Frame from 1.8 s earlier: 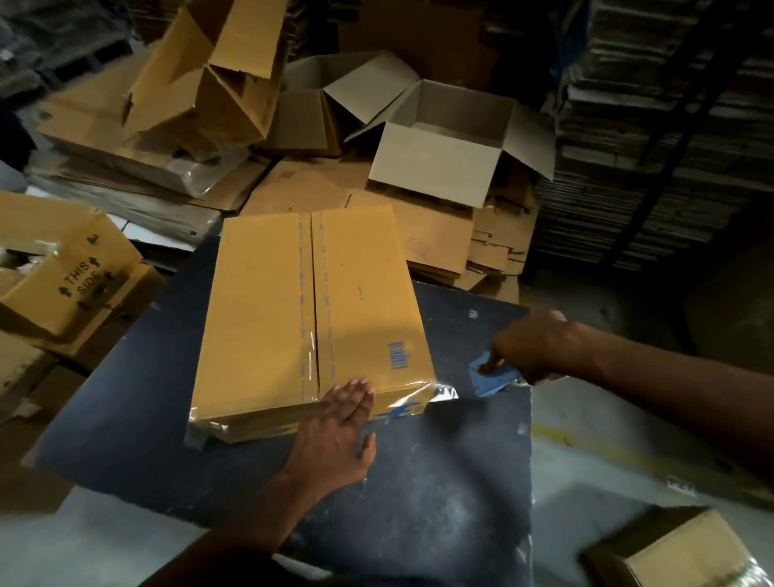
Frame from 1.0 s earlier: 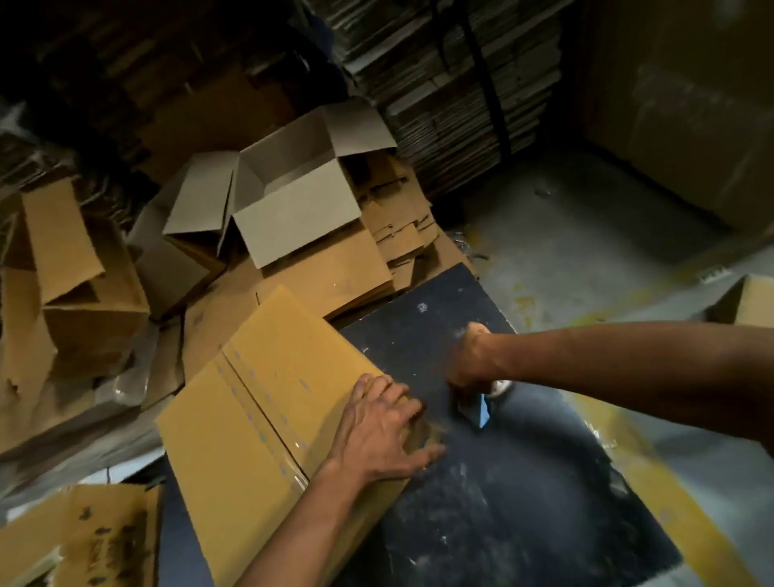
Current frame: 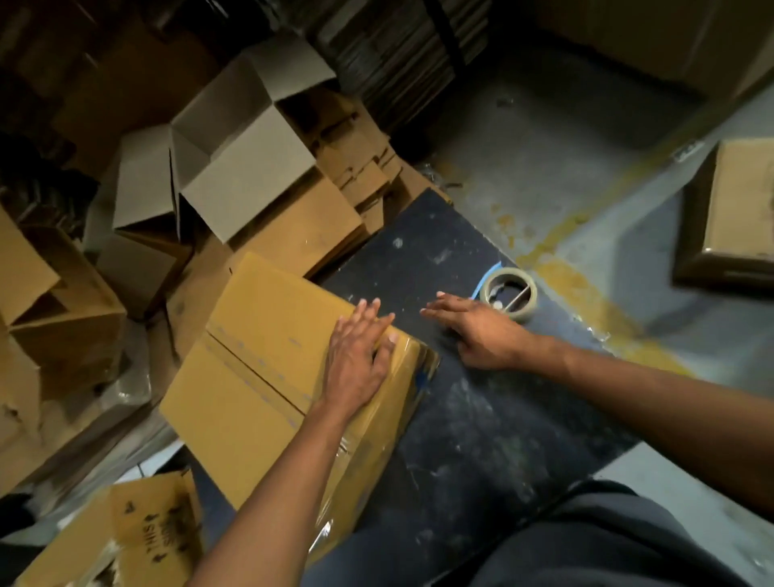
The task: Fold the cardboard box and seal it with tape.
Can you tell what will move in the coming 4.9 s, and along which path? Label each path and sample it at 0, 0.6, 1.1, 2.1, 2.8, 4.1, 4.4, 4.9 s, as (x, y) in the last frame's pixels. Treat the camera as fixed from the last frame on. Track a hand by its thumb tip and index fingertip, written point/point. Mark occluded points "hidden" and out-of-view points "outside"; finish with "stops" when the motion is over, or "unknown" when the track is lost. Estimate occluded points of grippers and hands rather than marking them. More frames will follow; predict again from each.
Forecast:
yellow-brown cardboard box with barcode: (290, 397) (281, 412) (279, 409) (288, 406) (278, 417) (261, 432) (265, 429) (267, 426)
left hand: (390, 333)/(390, 313) (389, 338)/(391, 311) (389, 345)/(393, 313) (387, 342)/(395, 315) (375, 337)/(381, 309) (297, 574)/(280, 520) (308, 570)/(280, 509) (309, 555)/(289, 504)
right hand: (461, 346)/(425, 310) (392, 407)/(424, 346) (400, 396)/(426, 347) (414, 354)/(415, 336) (375, 403)/(400, 338) (304, 550)/(285, 495) (331, 558)/(305, 498) (312, 549)/(303, 495)

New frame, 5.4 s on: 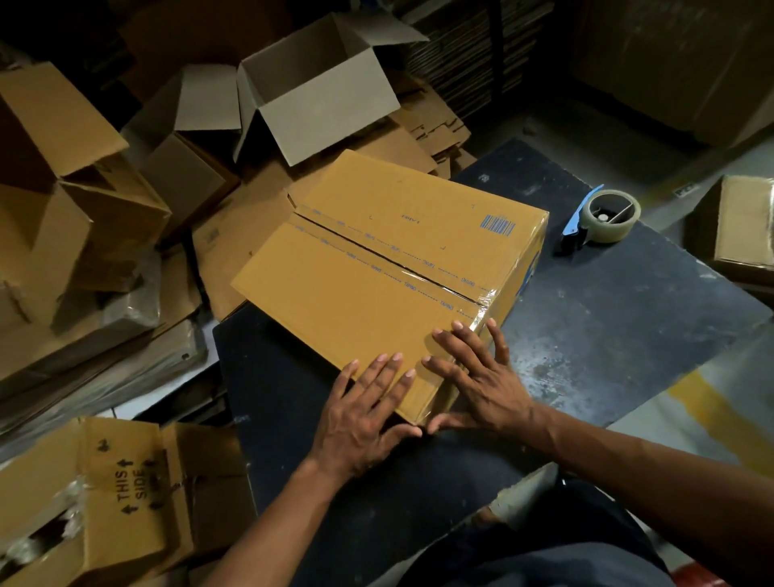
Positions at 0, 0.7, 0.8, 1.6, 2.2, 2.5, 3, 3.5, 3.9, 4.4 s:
yellow-brown cardboard box with barcode: (394, 276) (398, 268) (395, 268) (386, 289) (335, 373) (319, 337) (342, 314) (360, 283) (368, 280) (370, 278)
blue tape dispenser with tape roll: (603, 218) (603, 218) (603, 218) (603, 218) (603, 218) (603, 218) (603, 218) (603, 218) (597, 223) (606, 260)
left hand: (416, 422)/(405, 366) (421, 403)/(418, 367) (421, 404)/(415, 368) (349, 310)/(313, 310) (453, 330)/(387, 318) (417, 361)/(373, 304) (390, 335)/(344, 315) (451, 339)/(409, 299) (492, 275)/(442, 243) (506, 260)/(472, 249)
right hand: (425, 418)/(428, 347) (433, 396)/(428, 346) (433, 402)/(427, 349) (454, 259)/(476, 244) (411, 244)/(430, 245) (436, 264)/(464, 279) (417, 291)/(431, 298) (474, 232)/(500, 241) (591, 207)/(557, 194) (607, 242)/(594, 235)

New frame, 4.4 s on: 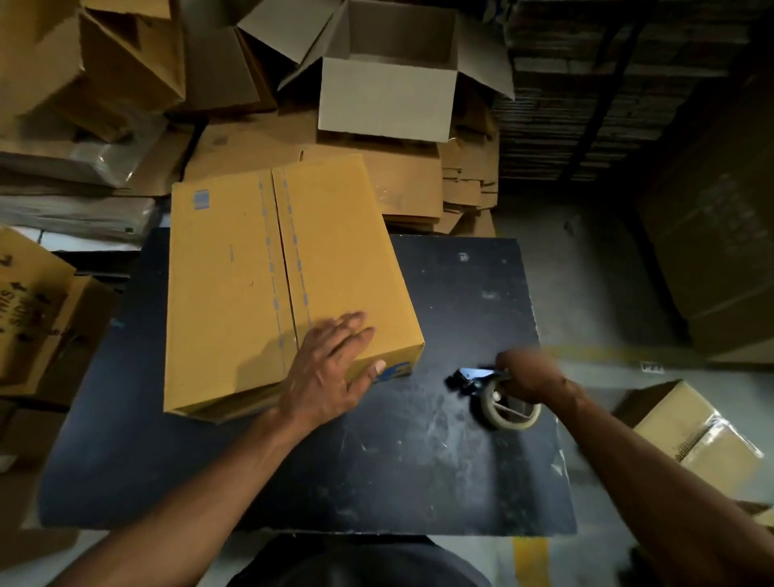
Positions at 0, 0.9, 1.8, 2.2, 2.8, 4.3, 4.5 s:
yellow-brown cardboard box with barcode: (288, 284) (294, 277) (294, 277) (294, 277) (294, 277) (294, 269) (289, 274)
blue tape dispenser with tape roll: (502, 397) (316, 399) (254, 379) (238, 382) (243, 388) (233, 390) (230, 390)
left hand: (378, 357)/(367, 325) (237, 392)/(261, 397) (131, 418)/(133, 416) (141, 416)/(130, 414) (177, 413)/(173, 414) (219, 423)/(210, 381) (193, 402)/(199, 380)
right hand: (501, 387)/(499, 373) (329, 423)/(303, 371) (265, 400)/(237, 357) (242, 397)/(229, 357) (248, 393)/(220, 359) (259, 392)/(196, 348) (255, 392)/(188, 372)

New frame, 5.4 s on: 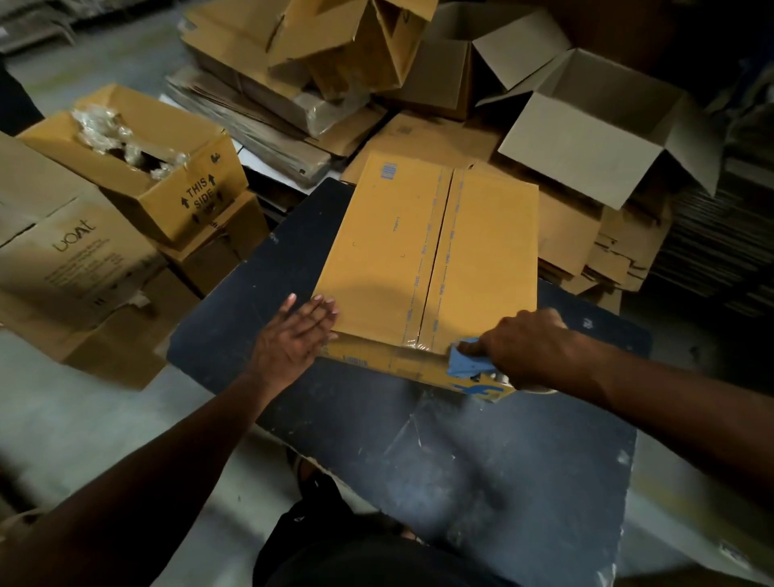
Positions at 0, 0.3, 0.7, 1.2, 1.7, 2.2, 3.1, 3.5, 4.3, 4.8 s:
yellow-brown cardboard box with barcode: (431, 272) (433, 270) (429, 272) (428, 271) (428, 269) (446, 279) (461, 277) (453, 274) (418, 267) (418, 265)
blue tape dispenser with tape roll: (479, 361) (486, 364) (490, 367) (574, 379) (617, 401) (577, 405) (588, 459) (593, 449) (603, 447) (603, 447)
left hand: (326, 329)/(334, 303) (332, 336)/(335, 306) (462, 396)/(452, 348) (459, 397)/(456, 338) (462, 399)/(456, 342) (532, 408)/(540, 358) (588, 415)/(547, 385) (579, 373)/(552, 370) (540, 354)/(556, 349) (542, 356)/(557, 350)
right hand: (497, 365)/(449, 332) (508, 379)/(459, 335) (522, 380)/(474, 344) (604, 406)/(542, 350) (652, 421)/(589, 369) (608, 409)/(559, 375) (604, 459)/(567, 434) (596, 432)/(581, 413) (434, 394)/(504, 379) (457, 399)/(503, 377)

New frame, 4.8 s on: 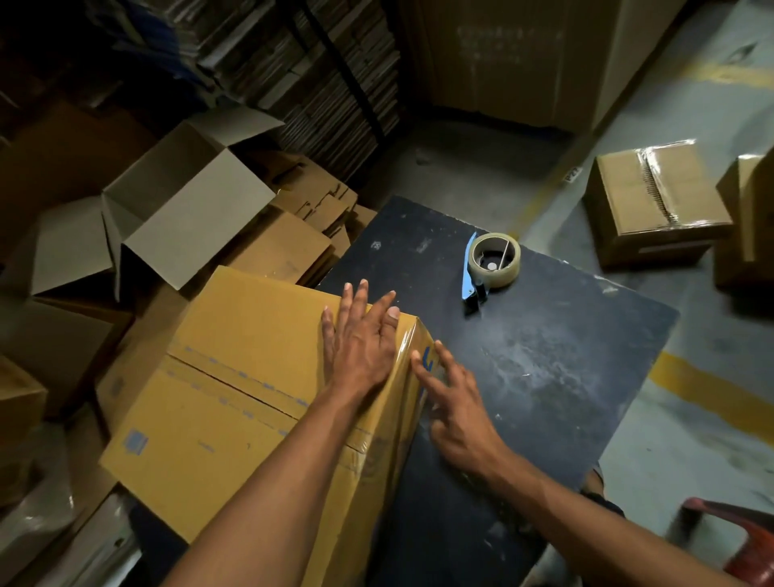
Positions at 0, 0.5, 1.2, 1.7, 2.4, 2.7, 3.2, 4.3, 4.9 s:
yellow-brown cardboard box with barcode: (269, 421) (280, 416) (274, 421) (264, 424) (258, 437) (260, 433) (258, 439) (263, 429) (255, 441)
left hand: (392, 309)/(390, 289) (388, 307)/(385, 287) (349, 332)/(349, 313) (255, 567)/(262, 521) outside/(275, 537) outside/(275, 537) outside/(274, 535) outside/(273, 533) outside/(276, 531)
right hand: (431, 409)/(412, 352) (413, 326)/(405, 313) (403, 356)/(400, 283) (358, 473)/(333, 407) outside/(286, 509) outside/(282, 529) outside/(280, 532) outside/(289, 519) outside/(278, 526)

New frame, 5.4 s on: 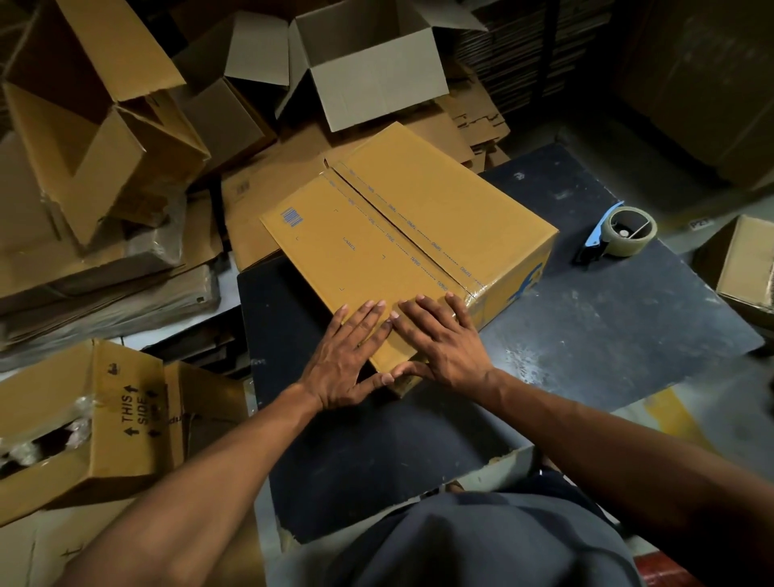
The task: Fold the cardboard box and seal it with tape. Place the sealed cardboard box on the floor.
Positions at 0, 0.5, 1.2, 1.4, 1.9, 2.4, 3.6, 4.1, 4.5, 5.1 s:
yellow-brown cardboard box with barcode: (409, 248) (382, 231) (409, 203) (419, 177) outside outside outside outside hidden hidden
left hand: (391, 371)/(387, 314) (363, 287)/(355, 279) (326, 255)/(331, 269) (323, 231)/(316, 256) (494, 32)/(459, 60) outside outside outside (669, 146)/(657, 139) (392, 89)/(393, 88)
right hand: (394, 368)/(398, 310) (405, 303)/(407, 286) (425, 179)/(444, 170) (430, 161)/(446, 147) outside outside outside outside (739, 133)/(728, 137) (442, 89)/(438, 88)

